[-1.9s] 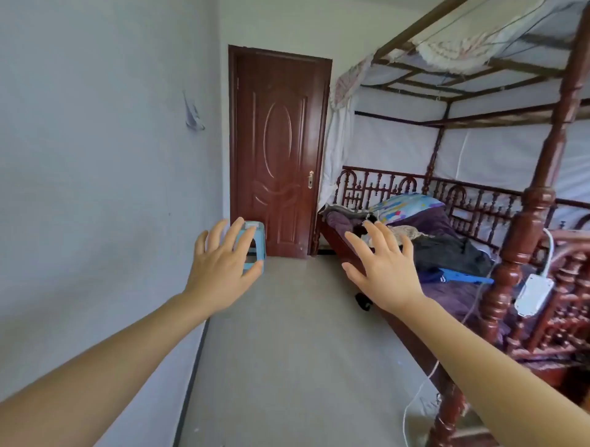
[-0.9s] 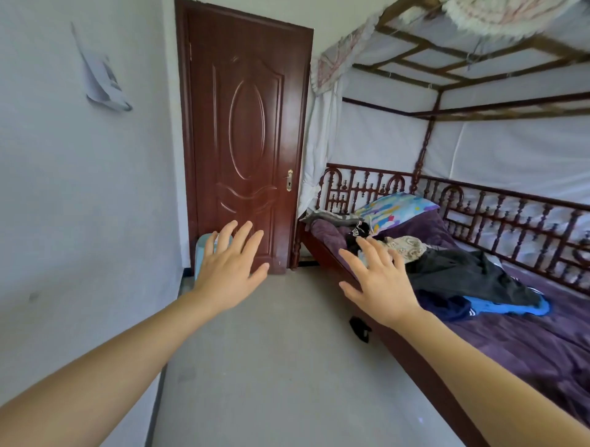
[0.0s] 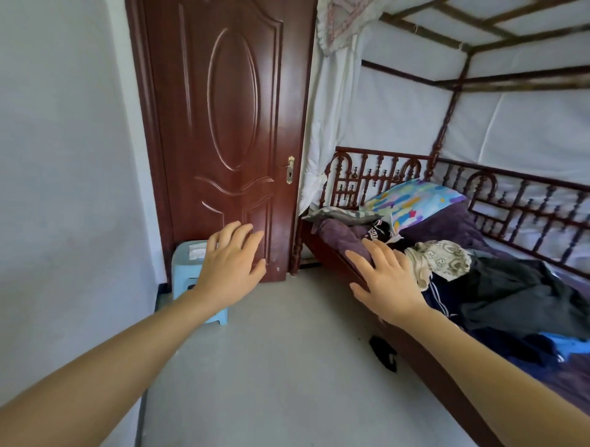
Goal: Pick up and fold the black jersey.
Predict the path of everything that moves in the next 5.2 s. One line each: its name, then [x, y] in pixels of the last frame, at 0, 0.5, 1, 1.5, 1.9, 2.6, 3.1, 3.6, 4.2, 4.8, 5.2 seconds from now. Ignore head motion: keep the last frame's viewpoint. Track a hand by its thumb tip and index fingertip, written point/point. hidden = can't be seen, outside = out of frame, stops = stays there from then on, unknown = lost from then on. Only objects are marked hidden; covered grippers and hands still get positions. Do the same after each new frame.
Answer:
black jersey with white sleeves: [381, 233] [381, 233] [381, 233] [381, 233] [381, 233] [381, 233] [381, 233] [381, 233] [379, 241] [375, 229] [369, 211]
left hand: [261, 259]/[256, 239] [271, 210]/[268, 202] [270, 189]/[268, 184] [297, 185]/[300, 184] [310, 185]/[312, 185] [357, 193]/[358, 196] [363, 214]/[366, 212] [370, 222]/[373, 220] [381, 228]/[383, 229] [370, 215]/[371, 216] [378, 192]/[379, 193]
right hand: [354, 292]/[354, 254] [331, 239]/[330, 213] [311, 207]/[317, 200] [332, 207]/[340, 204] [339, 199]/[346, 202] [383, 207]/[391, 203] [385, 228]/[393, 228] [384, 231]/[390, 233] [382, 240]/[390, 241] [375, 226]/[384, 225] [373, 203]/[381, 201]

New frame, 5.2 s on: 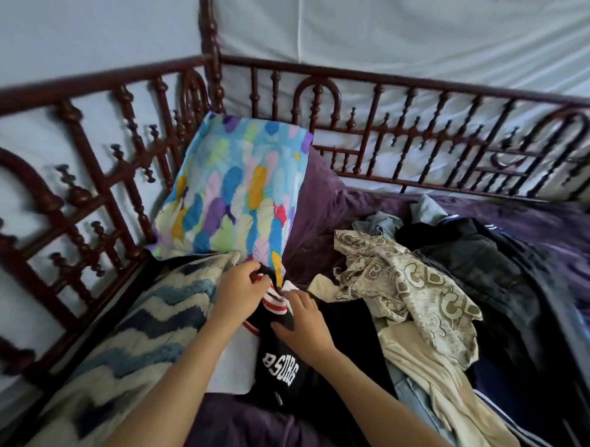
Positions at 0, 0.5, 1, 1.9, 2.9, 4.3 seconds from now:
black jersey with white sleeves: [284, 359] [301, 336] [324, 368] [276, 347] outside outside
left hand: [265, 274]/[262, 272] [261, 217]/[238, 237] [297, 254]/[314, 232] [204, 166]/[206, 154] [464, 313]/[471, 308] [561, 284]/[541, 300]
right hand: [272, 319]/[279, 285] [302, 261]/[308, 261] [330, 227]/[344, 238] [377, 266]/[379, 259] outside outside

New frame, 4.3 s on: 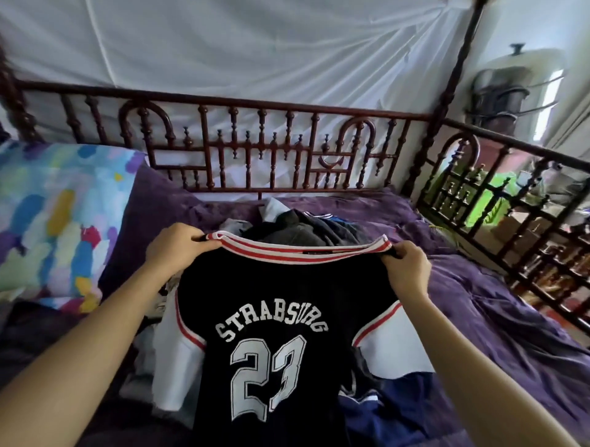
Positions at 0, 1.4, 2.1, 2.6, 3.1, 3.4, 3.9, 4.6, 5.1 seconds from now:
black jersey with white sleeves: [274, 359] [280, 322] [280, 330] [280, 334] [292, 338] [289, 347] [288, 346] [292, 335] [287, 339]
left hand: [223, 239]/[196, 254] [231, 353]/[205, 348] [223, 418]/[216, 418] [222, 430]/[222, 426] outside [224, 428]/[197, 424] [262, 324]/[251, 317] [258, 311]/[255, 310] [245, 324]/[243, 323]
right hand: [385, 254]/[389, 250] [343, 327]/[351, 314] [362, 388]/[378, 369] [367, 396]/[369, 398] [421, 402]/[424, 408] [388, 381]/[392, 377] [353, 295]/[351, 299] [369, 263]/[372, 261] [333, 311]/[317, 291]

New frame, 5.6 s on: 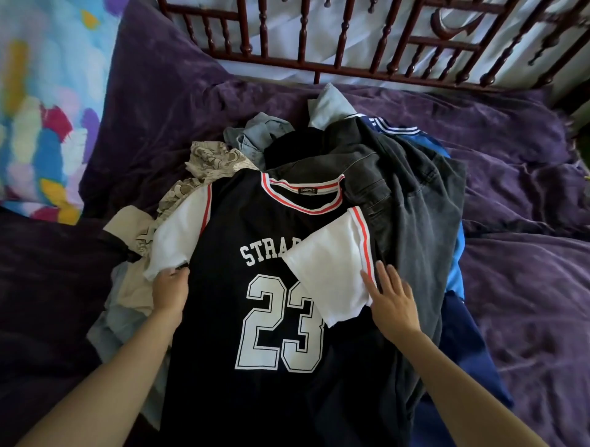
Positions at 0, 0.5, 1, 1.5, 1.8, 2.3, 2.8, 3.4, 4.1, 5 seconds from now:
black jersey with white sleeves: [286, 330] [281, 328] [278, 328] [278, 331] [278, 327] [285, 294] [283, 293] [280, 344] [283, 343] [281, 372]
left hand: [184, 271]/[190, 278] [146, 233]/[157, 229] [132, 240]/[140, 240] [221, 308]/[227, 294] [241, 296]/[236, 290] [233, 195]/[222, 189] [221, 179]/[222, 174] [177, 283]/[190, 281] [210, 254]/[211, 233] [196, 378]/[181, 361]
right hand: [376, 319]/[364, 276] [338, 303]/[332, 279] [332, 292]/[333, 272] [336, 290]/[340, 270] [342, 281]/[346, 265] [348, 200]/[359, 187] [381, 191]/[381, 186] [395, 319]/[384, 314] [371, 274]/[374, 262] [370, 405]/[386, 393]

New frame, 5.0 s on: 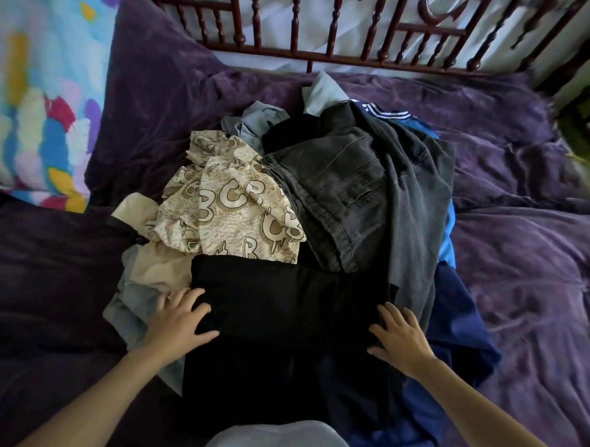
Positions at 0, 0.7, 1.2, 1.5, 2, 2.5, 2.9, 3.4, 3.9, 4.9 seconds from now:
black jersey with white sleeves: [290, 336] [295, 324] [291, 365] [296, 374] [292, 374] [346, 407] [336, 401] [324, 388] [280, 398] [259, 381]
left hand: [212, 344]/[197, 330] [210, 259]/[203, 257] [171, 432]/[189, 394] [213, 386]/[197, 398] [205, 356]/[211, 322] [229, 429]/[244, 361] [259, 412]/[276, 379] [236, 399]/[248, 358] [255, 362]/[271, 360] [230, 426]/[242, 400]
right hand: [373, 362]/[387, 352] [398, 273]/[399, 266] outside/[401, 399] [382, 376]/[406, 362] [373, 383]/[389, 372] [442, 420]/[443, 415] [426, 409]/[441, 390] [407, 388]/[411, 376] [315, 370]/[327, 361] outside/[240, 410]

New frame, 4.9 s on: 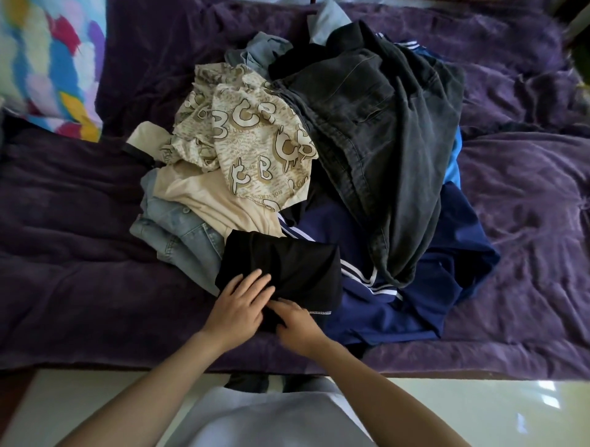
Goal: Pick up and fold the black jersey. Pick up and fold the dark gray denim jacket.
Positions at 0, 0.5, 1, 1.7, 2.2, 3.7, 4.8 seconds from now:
black jersey with white sleeves: [281, 274] [277, 271] [275, 265] [390, 268] outside outside hidden
left hand: [258, 306]/[267, 288] [240, 310]/[251, 268] [252, 336]/[256, 276] [352, 242]/[383, 232] [584, 308]/outside outside [494, 365]/[494, 330]
right hand: [282, 325]/[265, 299] [303, 353]/[292, 308] [310, 322]/[302, 296] [427, 317]/[430, 274] outside outside outside/[573, 284]

